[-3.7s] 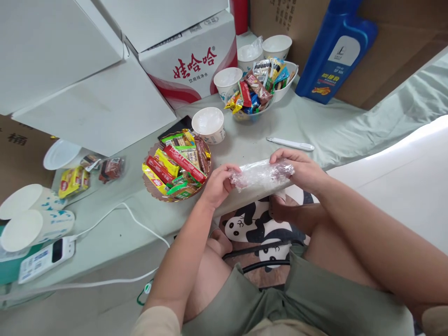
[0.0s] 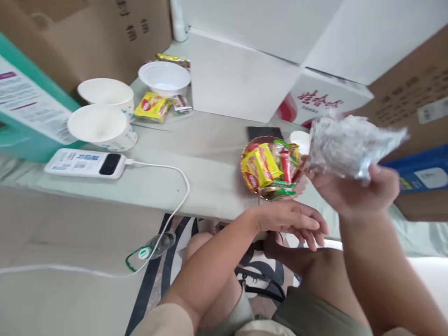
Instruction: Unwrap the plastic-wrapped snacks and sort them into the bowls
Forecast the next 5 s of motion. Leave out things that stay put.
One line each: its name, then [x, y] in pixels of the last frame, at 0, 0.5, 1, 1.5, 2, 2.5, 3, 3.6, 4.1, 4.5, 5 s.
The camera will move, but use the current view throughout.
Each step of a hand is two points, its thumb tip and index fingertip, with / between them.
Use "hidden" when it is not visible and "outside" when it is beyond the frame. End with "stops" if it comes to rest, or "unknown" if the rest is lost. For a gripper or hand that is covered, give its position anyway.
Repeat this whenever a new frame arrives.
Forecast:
brown snack packets: [343, 149] [326, 201] [320, 196] [315, 196] [315, 194] [324, 202] [320, 202] [331, 208] [333, 209] [348, 212] [349, 214]
clear plastic wrap: [350, 147] [332, 199] [323, 195] [316, 196] [315, 192] [321, 201] [322, 205] [327, 207] [328, 206] [332, 203] [334, 207]
white utility knife: [353, 207] [353, 207] [367, 205] [341, 210] [349, 219] [382, 219] stops
left hand: [326, 236]/[324, 235] [341, 211]/[322, 196] [324, 205]/[320, 191] [319, 203]/[315, 191] [320, 199]/[309, 189] [324, 202]/[317, 196] [307, 194]/[312, 185] [330, 204]/[327, 207] [335, 202]/[330, 203] [317, 192]/[316, 188] [324, 198]/[320, 196]
right hand: [361, 151]/[307, 138] [349, 218]/[346, 205] [362, 208]/[353, 208] [339, 212]/[326, 201] [344, 221]/[332, 211] [337, 211]/[326, 196] [360, 218]/[350, 217] [348, 222]/[335, 210] [349, 223]/[336, 215] [368, 230]/[359, 222] [357, 221]/[351, 210]

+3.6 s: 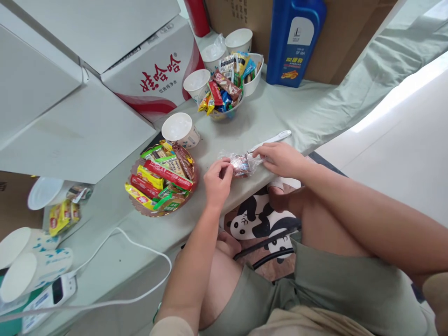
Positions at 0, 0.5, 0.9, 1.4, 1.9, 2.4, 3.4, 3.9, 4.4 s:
brown snack packets: [240, 165] [241, 165] [258, 153] [259, 154] [254, 153] [257, 154] [247, 163] [248, 149] [244, 116]
clear plastic wrap: [242, 163] [241, 163] [247, 154] [251, 155] [242, 156] [254, 156] [252, 146] [247, 157] [240, 165]
left hand: [231, 166]/[233, 169] [230, 162]/[230, 165] [217, 164]/[214, 161] [229, 161]/[227, 162] [213, 151]/[212, 156] [228, 162]/[218, 153] [244, 187]/[246, 190] [241, 187]/[243, 187] [236, 188]/[240, 184]
right hand: [266, 160]/[252, 158] [266, 161]/[256, 161] [292, 146]/[284, 145] [270, 154]/[265, 144] [270, 156]/[265, 152] [265, 118]/[262, 123] [253, 169]/[244, 151] [248, 154]/[248, 146] [232, 118]/[226, 119]

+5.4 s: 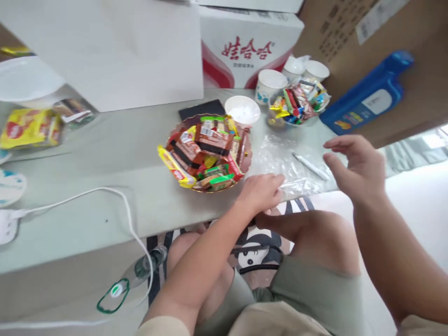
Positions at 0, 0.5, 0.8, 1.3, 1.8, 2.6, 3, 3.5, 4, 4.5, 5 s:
clear plastic wrap: [287, 168] [290, 164] [298, 173] [330, 174] [312, 177] [301, 179] [333, 206] [301, 184] [305, 200] [300, 190] [304, 184]
left hand: [277, 190]/[281, 187] [274, 189]/[273, 183] [272, 191]/[272, 193] [287, 182]/[269, 182] [289, 168]/[283, 159] [284, 201]/[290, 191] [302, 172]/[293, 163] [308, 176]/[293, 175] [291, 175]/[288, 178] [292, 183]/[289, 165] [298, 179]/[289, 176]

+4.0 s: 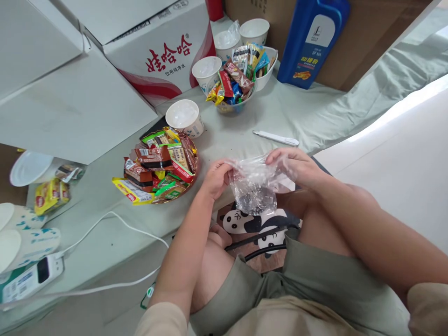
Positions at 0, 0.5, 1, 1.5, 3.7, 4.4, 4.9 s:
clear plastic wrap: [255, 182] [254, 172] [255, 165] [258, 173] hidden hidden hidden
left hand: [236, 162]/[237, 165] [240, 169]/[235, 152] [246, 163]/[242, 162] [240, 163]/[239, 165] [238, 170]/[240, 174] outside/[6, 245] [51, 216]/[56, 211]
right hand: [272, 161]/[266, 164] [262, 166]/[267, 142] [260, 163]/[263, 159] [278, 159]/[276, 170] [165, 113]/[172, 117] [71, 173]/[77, 176] [78, 191]/[68, 188]

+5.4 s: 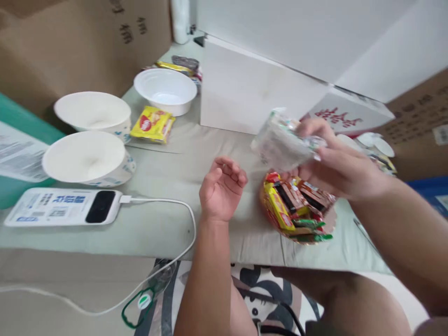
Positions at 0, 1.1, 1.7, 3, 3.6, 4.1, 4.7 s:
white utility knife: [363, 230] [372, 232] [370, 238] [391, 249] stops
green and brown snack packets: [287, 142] hidden [355, 227] [372, 235] [366, 237] [369, 235] [395, 246]
clear plastic wrap: [286, 143] hidden [350, 227] [356, 226] [348, 226] [350, 226] [369, 243]
right hand: [301, 152]/[290, 142] [384, 241]/[376, 237] [383, 244]/[367, 247] [373, 243]/[369, 227] [385, 247]/[374, 242] [434, 265]/[418, 251] [396, 270]/[383, 274]

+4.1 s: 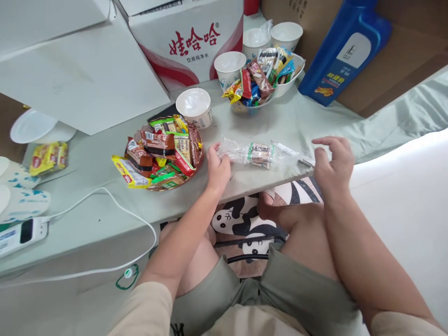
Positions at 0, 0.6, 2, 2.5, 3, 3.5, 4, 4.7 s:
green and brown snack packets: [260, 155] [262, 155] [255, 162] [254, 162] [252, 170] [253, 171] [253, 171] [256, 158]
clear plastic wrap: [253, 154] [250, 165] [262, 178] [247, 177] [247, 185] [236, 185] [240, 192] [240, 187]
left hand: [226, 155]/[222, 145] [241, 169]/[243, 170] [243, 166]/[241, 158] [233, 152]/[234, 155] [232, 154]/[232, 158] stops
right hand: [312, 152]/[303, 146] [272, 178]/[273, 185] [253, 170]/[251, 155] [250, 172]/[247, 150] [256, 168]/[250, 155] [251, 184]/[242, 161] [245, 185]/[243, 161] [252, 167]/[246, 151]

